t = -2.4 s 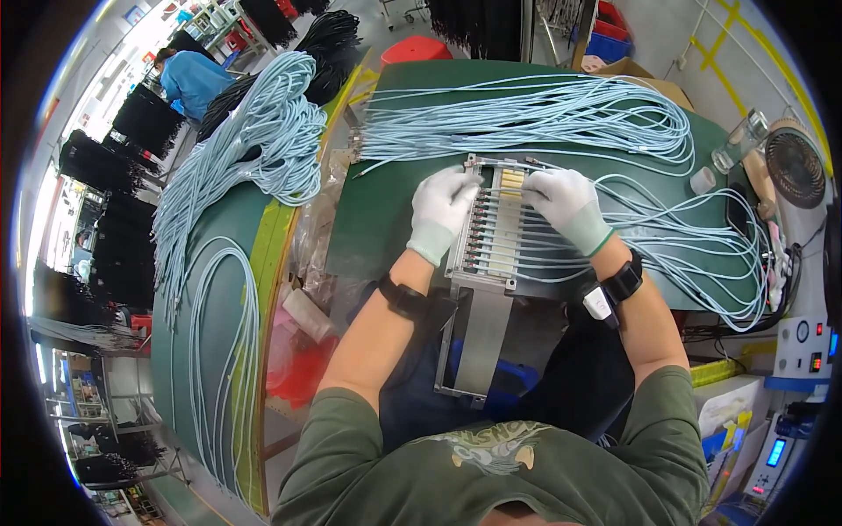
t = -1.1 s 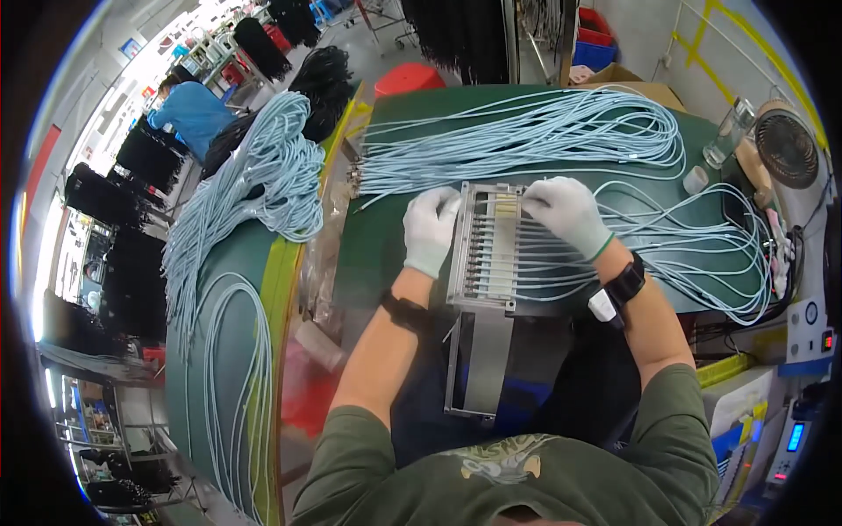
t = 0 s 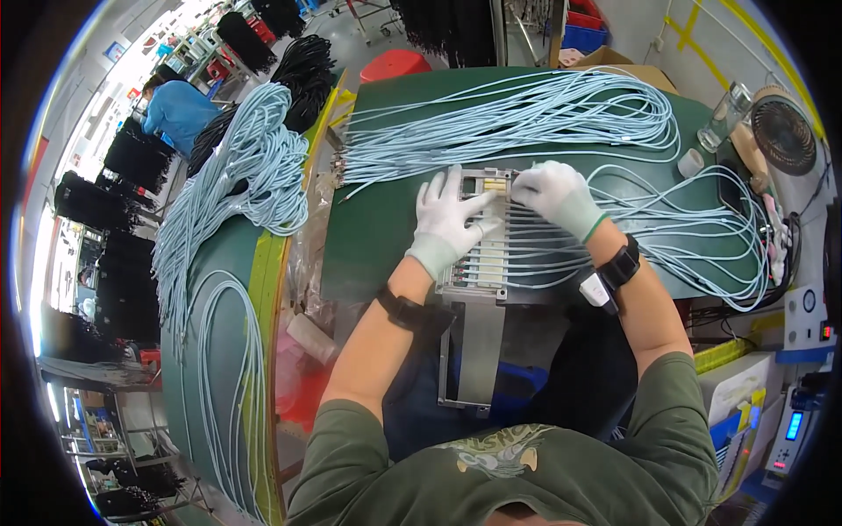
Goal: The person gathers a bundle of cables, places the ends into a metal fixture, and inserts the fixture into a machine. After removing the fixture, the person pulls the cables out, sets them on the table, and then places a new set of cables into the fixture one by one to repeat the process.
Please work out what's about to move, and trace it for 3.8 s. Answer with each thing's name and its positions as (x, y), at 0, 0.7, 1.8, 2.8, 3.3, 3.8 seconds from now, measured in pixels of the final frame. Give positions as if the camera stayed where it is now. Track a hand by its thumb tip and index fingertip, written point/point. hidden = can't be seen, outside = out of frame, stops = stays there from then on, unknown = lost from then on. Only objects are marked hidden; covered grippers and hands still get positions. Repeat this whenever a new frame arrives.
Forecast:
left hand: (489, 214)/(488, 194) (466, 199)/(464, 190) (485, 214)/(488, 188) (478, 219)/(481, 191) (486, 219)/(489, 190) (481, 197)/(475, 183)
right hand: (520, 186)/(524, 180) (487, 195)/(491, 191) (517, 189)/(506, 185) (592, 222)/(594, 218) (617, 209)/(609, 199) (506, 191)/(498, 176)

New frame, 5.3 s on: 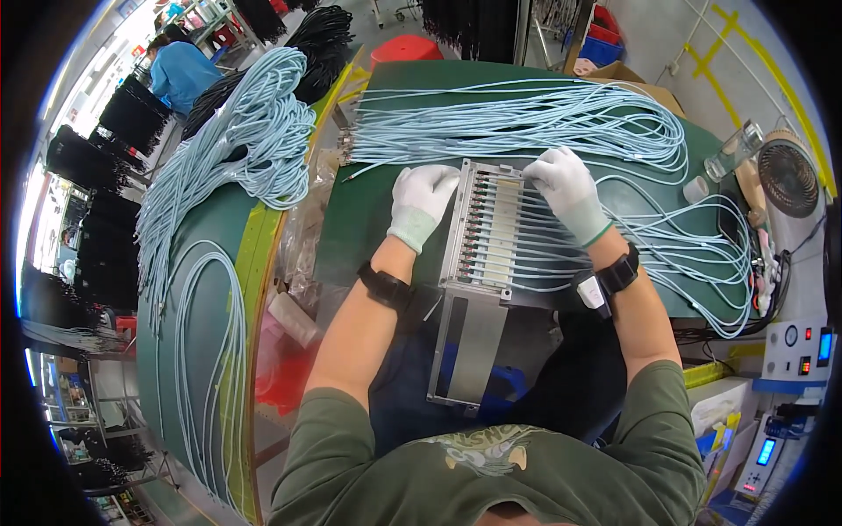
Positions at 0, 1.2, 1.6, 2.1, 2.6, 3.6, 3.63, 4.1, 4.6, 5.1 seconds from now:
metal cable fixture with hinged lid: (487, 230) (488, 222) (490, 228) (522, 258) (522, 258) (476, 206) (478, 205) (567, 303) hidden (709, 482)
metal cable fixture with hinged lid: hidden hidden hidden (690, 469) (715, 476) (477, 284) (478, 282) (506, 318) (489, 204) (465, 199)
bundle of light blue cables: (658, 250) (661, 244) (661, 244) (661, 244) (661, 244) (663, 244) (665, 246) (722, 301) (714, 501) (634, 513)
bundle of light blue cables: hidden hidden hidden (625, 473) (656, 496) (537, 356) (536, 358) (554, 396) (558, 357) (538, 350)
left hand: (455, 177)/(451, 173) (435, 206)/(439, 200) (430, 203)/(439, 197) (480, 242)/(493, 239) (548, 331)/(554, 312) (450, 301)/(463, 286) (449, 300)/(462, 285) (460, 325)/(475, 293) (427, 209)/(441, 193) (414, 200)/(429, 187)
right hand: (537, 179)/(530, 174) (520, 195)/(520, 166) (654, 312)/(658, 287) (687, 498)/(678, 502) (716, 500)/(714, 501) (470, 169)/(495, 157) (469, 166)/(496, 154) (587, 294)/(626, 262) unknown

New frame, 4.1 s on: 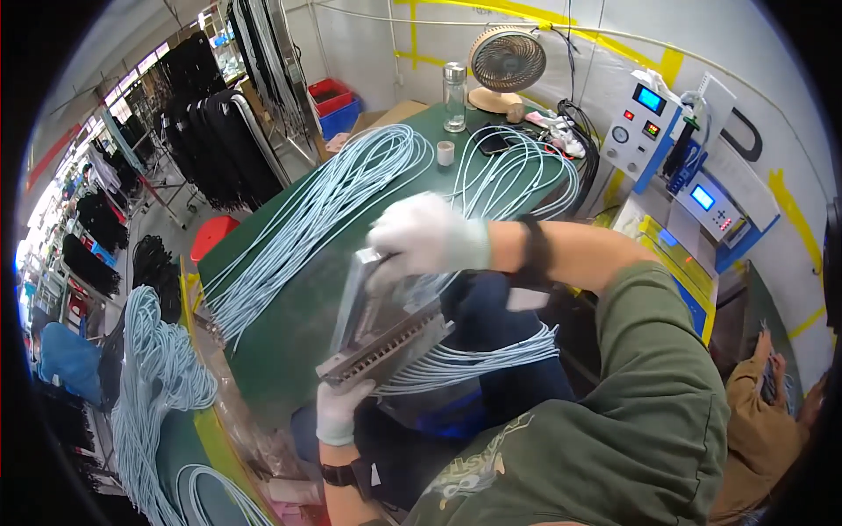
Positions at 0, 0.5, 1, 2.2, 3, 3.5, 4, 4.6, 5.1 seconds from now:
metal cable fixture with hinged lid: (368, 300) hidden (691, 267) (685, 248) (685, 248) (685, 248) (685, 248) hidden hidden
metal cable fixture with hinged lid: (388, 350) (322, 297) (307, 308) (289, 310) (312, 312) (334, 306) (348, 304) stops
bundle of light blue cables: (497, 191) (680, 267) (661, 350) (678, 294) stops
bundle of light blue cables: (474, 362) (466, 341) (454, 353) (441, 358) (451, 350) (426, 347) (456, 358) (432, 347) (401, 336)
left hand: (365, 379)/(355, 353) (289, 332)/(291, 316) (278, 334)/(282, 319) (258, 335)/(268, 328) (302, 356)/(284, 332) (324, 352)/(310, 339) (255, 387)/(235, 372) (338, 370)/(297, 335) (341, 364)/(300, 331)

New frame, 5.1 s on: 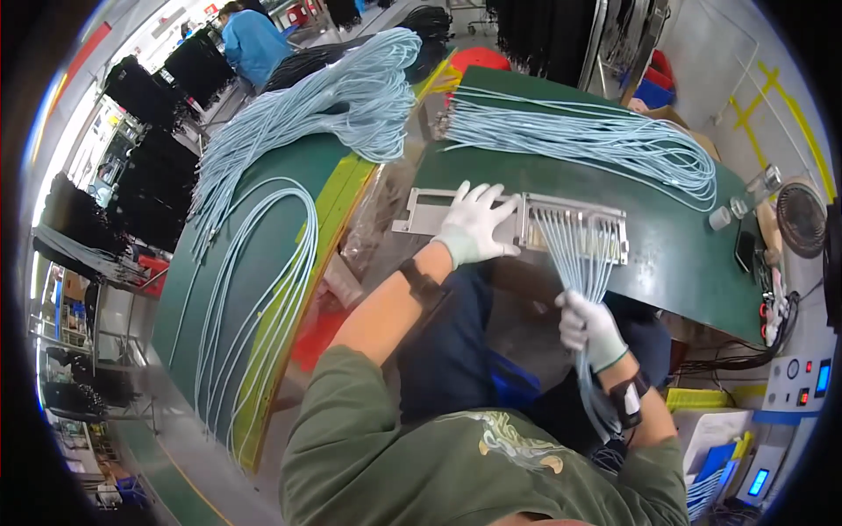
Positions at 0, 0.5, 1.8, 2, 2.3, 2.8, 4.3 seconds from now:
metal cable fixture with hinged lid: (568, 229) (577, 239) (564, 246) (561, 244) (562, 240) (562, 211) (565, 212)
bundle of light blue cables: (583, 296) (588, 343) (585, 145) hidden hidden hidden hidden
left hand: (515, 256)/(518, 201) (521, 261)/(523, 203) (445, 139)/(447, 148) (454, 206)/(454, 191) (466, 218)/(460, 212) (407, 249)/(395, 230) (317, 211)/(310, 207)
right hand: (576, 293)/(560, 304) (582, 368)/(570, 380) (688, 181)/(697, 135) (609, 248)/(618, 201) (592, 271)/(595, 225) (594, 225)/(597, 192) (598, 226)/(599, 195)

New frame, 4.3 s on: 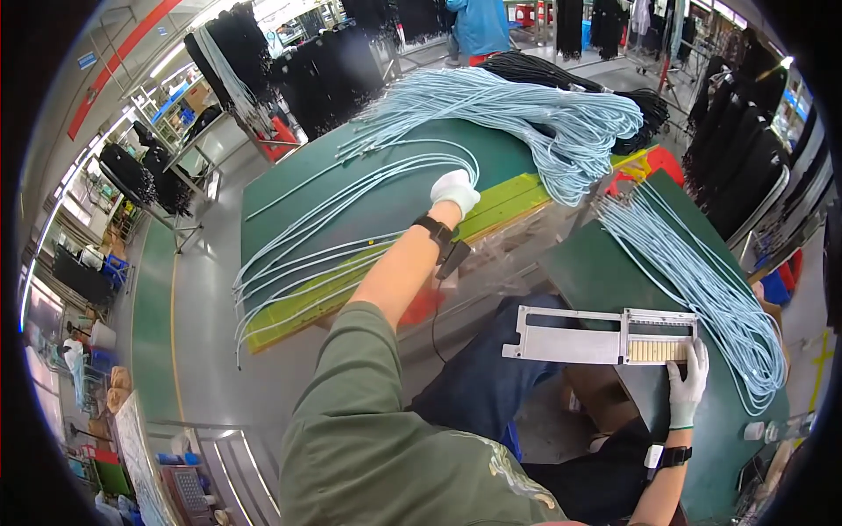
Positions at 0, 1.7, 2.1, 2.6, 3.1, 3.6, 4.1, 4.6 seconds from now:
bundle of light blue cables: (362, 217) (367, 218) (361, 218) (355, 223) (338, 233) (314, 261) (325, 245) (286, 237)
left hand: (471, 194)/(465, 186) (467, 187)/(471, 184) (472, 191)/(474, 189) (451, 215)/(444, 208) (378, 263)/(378, 251) (382, 260)/(380, 262) (389, 266)/(385, 262) (342, 275)/(345, 274)
right hand: (672, 366)/(690, 342) (675, 365)/(690, 344) (676, 365)/(690, 343) (674, 366)/(690, 350) (673, 360)/(680, 353) (682, 349)/(688, 335) (689, 345)/(677, 326) (443, 211)/(419, 209)

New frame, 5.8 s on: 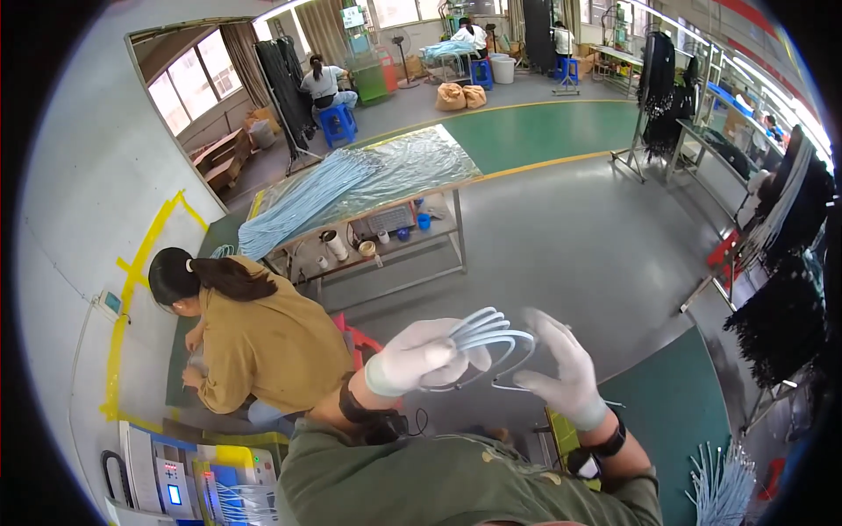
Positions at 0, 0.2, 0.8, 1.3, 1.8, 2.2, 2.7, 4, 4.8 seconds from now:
bundle of light blue cables: (480, 335) (483, 323) (514, 231) (493, 182) (425, 227) (391, 271) (482, 228) (371, 156) (338, 161)
left hand: (444, 349)/(479, 350) (466, 336)/(495, 343) (453, 192)/(495, 217) (351, 103)/(398, 119) (286, 97)/(325, 101) (340, 106)/(404, 110) (463, 202)/(509, 226) (336, 94)/(346, 104) (336, 166)/(340, 151)
right hand: (517, 377)/(531, 318) (501, 349)/(508, 291) (532, 281)/(520, 267) (538, 282)/(530, 279) (531, 319)/(526, 315) (516, 314)/(509, 310) (508, 337)/(453, 225) (522, 128)/(514, 129) (324, 221)/(313, 208)

